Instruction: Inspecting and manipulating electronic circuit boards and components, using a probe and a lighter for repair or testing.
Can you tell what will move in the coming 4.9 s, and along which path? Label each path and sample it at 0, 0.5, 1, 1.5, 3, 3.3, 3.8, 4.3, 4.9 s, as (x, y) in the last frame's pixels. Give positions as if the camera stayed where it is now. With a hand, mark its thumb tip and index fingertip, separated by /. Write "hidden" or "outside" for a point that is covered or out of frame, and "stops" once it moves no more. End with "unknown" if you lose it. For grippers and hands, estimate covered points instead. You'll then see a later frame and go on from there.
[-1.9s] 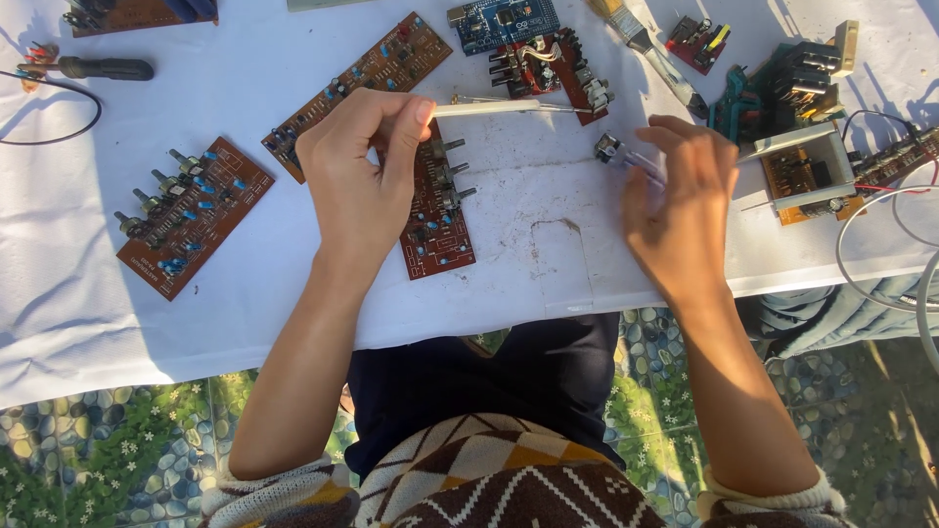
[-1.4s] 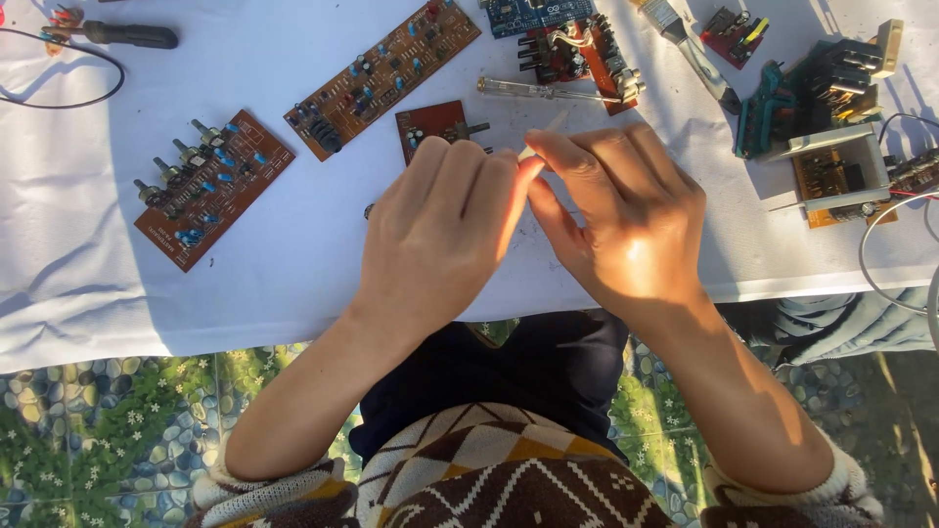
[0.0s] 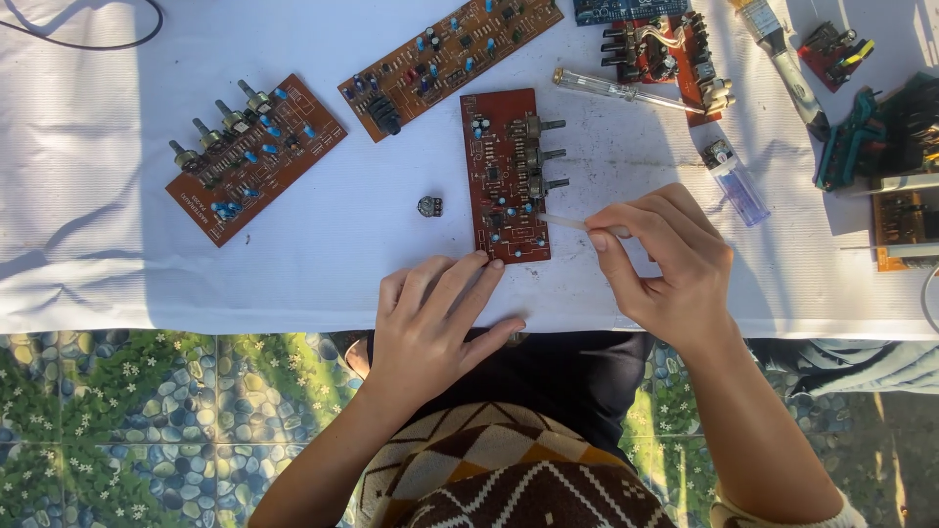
translucent white glue stick: (584, 226) (580, 232) (577, 216) (576, 220) (576, 222) (581, 209) (587, 196) (596, 195) (606, 190)
small metal potentiometer: (430, 207) (430, 207) (430, 207) (494, 246) hidden hidden (527, 218) (538, 218) (537, 224)
left hand: (519, 314)/(502, 268) (525, 316)/(502, 265) (417, 243)/(413, 200) (495, 259)/(502, 225) (502, 248)/(503, 234) (499, 247)/(504, 231) (526, 230)/(536, 201) (537, 229)/(547, 206) (530, 233)/(544, 217)
right hand: (599, 223)/(587, 223) (593, 231)/(580, 233) (574, 214)/(571, 212) (577, 225)/(564, 213) (566, 220)/(565, 216) (571, 203)/(571, 205) (575, 189)/(583, 208) (588, 189)/(584, 189) (601, 181)/(592, 181)

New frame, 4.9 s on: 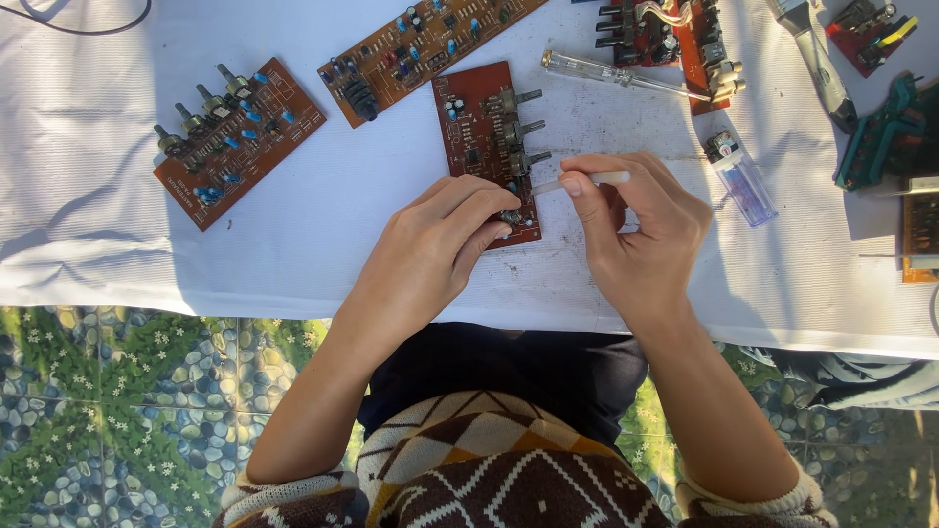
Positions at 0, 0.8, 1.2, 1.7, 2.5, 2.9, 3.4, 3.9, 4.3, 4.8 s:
translucent white glue stick: (581, 182) (577, 198) (586, 204) (584, 205) (587, 203) (586, 205) (582, 208) stops
small metal potentiometer: (511, 216) (515, 207) (527, 203) (536, 204) (540, 205) (543, 205) (534, 202) (536, 203) (542, 207) (540, 211)
left hand: (502, 225)/(515, 208) (503, 215)/(508, 205) (510, 209)/(505, 216) (496, 204)/(517, 210) (504, 211)/(518, 223) (490, 207)/(510, 222) (525, 208)/(520, 201) (524, 204)/(520, 201) (509, 199)/(516, 219) (518, 216)/(525, 221)
right hand: (574, 171)/(567, 172) (571, 190)/(567, 201) (580, 192)/(577, 206) (576, 195)/(574, 213) (578, 194)/(575, 210) (577, 197)/(575, 210) stops

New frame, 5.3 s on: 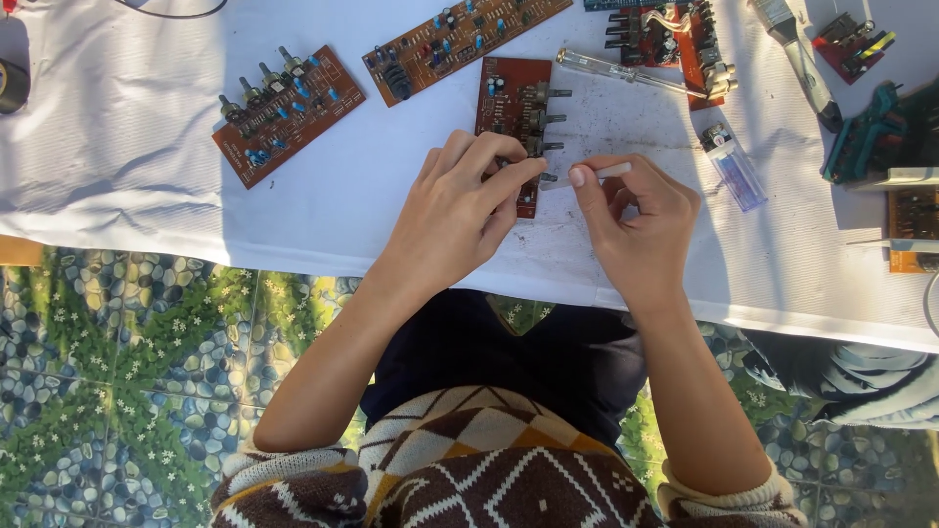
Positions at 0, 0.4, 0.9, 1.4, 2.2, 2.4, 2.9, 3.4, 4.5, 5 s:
translucent white glue stick: (587, 176) (582, 191) (583, 202) (575, 195) (646, 200) (646, 201) (647, 199) (643, 177) (596, 224) (564, 204)
small metal potentiometer: (543, 176) (541, 176) (539, 171) (539, 170) (541, 171) (540, 172) (533, 162) (533, 162) (555, 147) (555, 146)
left hand: (503, 191)/(539, 177) (499, 189)/(530, 182) (491, 190)/(529, 176) (497, 186)/(530, 175) (525, 166)/(535, 164) (526, 170)/(535, 164) (480, 166)/(489, 141) (506, 202)/(473, 115) (532, 213)/(551, 152) (532, 212)/(552, 154)
right hand: (584, 167)/(579, 171) (577, 179)/(570, 183) (582, 194)/(574, 192) (568, 187)/(563, 185) (662, 190)/(646, 203) (661, 190)/(645, 203) (664, 192)/(648, 204) (637, 181)/(650, 171) (584, 205)/(580, 198) (556, 193)/(549, 185)

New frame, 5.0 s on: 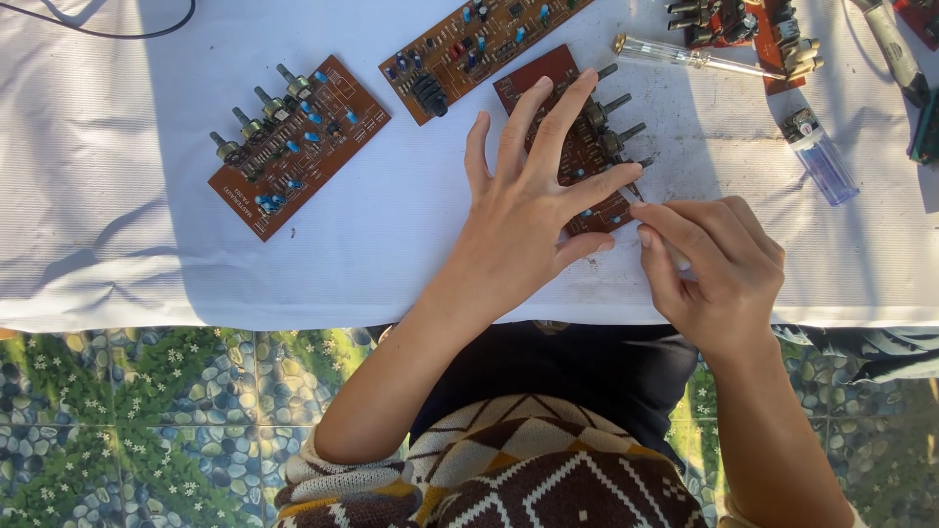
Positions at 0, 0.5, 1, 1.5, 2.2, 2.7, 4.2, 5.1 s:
translucent white glue stick: (659, 235) (812, 223) (828, 187) (702, 104) (776, 93) (801, 77) (719, 105) (667, 137)
dark red circuit board with three knobs: (569, 144) (570, 149) (570, 149) (570, 149) (564, 134) (563, 134) (569, 130) (557, 121)
small metal potentiometer: (638, 166) (645, 166) (656, 180) (658, 173) (691, 171) (707, 156) (658, 175) (594, 149)
left hand: (610, 239)/(641, 179) (612, 245)/(649, 182) (546, 326)/(539, 301) (557, 310)/(534, 268) (627, 231)/(611, 191) (625, 225)/(609, 180) (615, 181)/(578, 176) (565, 179)/(583, 188)
right hand: (648, 223)/(637, 213) (819, 243)/(792, 222) (806, 232)/(765, 208) (669, 176)/(684, 161) (693, 188)/(747, 157) (708, 176)/(770, 142) (654, 197)/(697, 157) (623, 224)/(642, 199)

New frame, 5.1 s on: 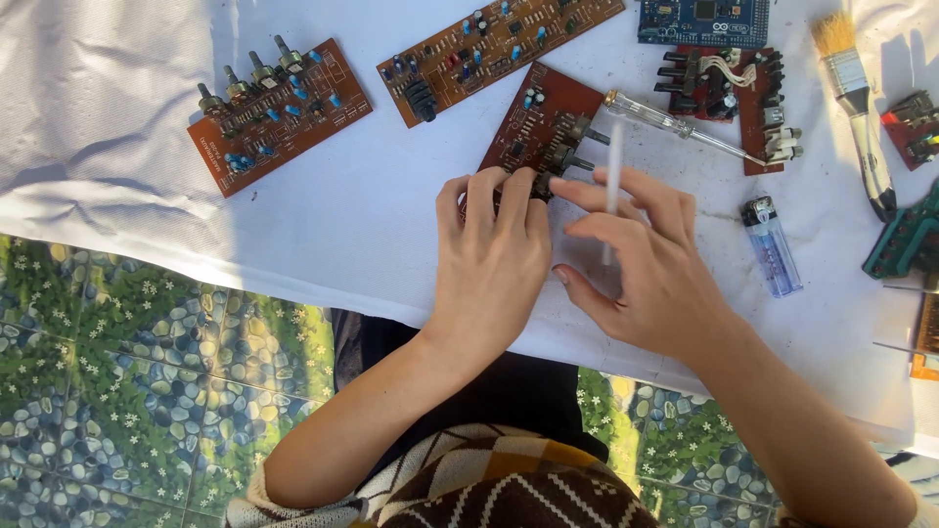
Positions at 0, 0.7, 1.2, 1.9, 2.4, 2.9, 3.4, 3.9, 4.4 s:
translucent white glue stick: (612, 192) (594, 193) (594, 193) (594, 194) (622, 188) (660, 184) (674, 183) (687, 184) (755, 195)
dark red circuit board with three knobs: (531, 153) (532, 154) (531, 159) (534, 168) (531, 175) (530, 173) (532, 170) (528, 178) (507, 190)
small metal potentiometer: (541, 186) hidden hidden hidden hidden (617, 235) stops
left hand: (511, 209)/(527, 221) (509, 213)/(519, 220) (505, 214)/(524, 226) (507, 210)/(517, 220) (499, 221)/(483, 235) (507, 255)/(499, 234) (504, 258)/(497, 260) (496, 263)/(500, 273) (324, 355)/(310, 334)
right hand: (557, 264)/(576, 245) (557, 255)/(567, 235) (561, 258)/(567, 235) (558, 265)/(568, 241) (555, 273)/(580, 237) (571, 273)/(609, 231) (576, 270)/(624, 230) (581, 274)/(630, 233) (624, 260)/(695, 236)

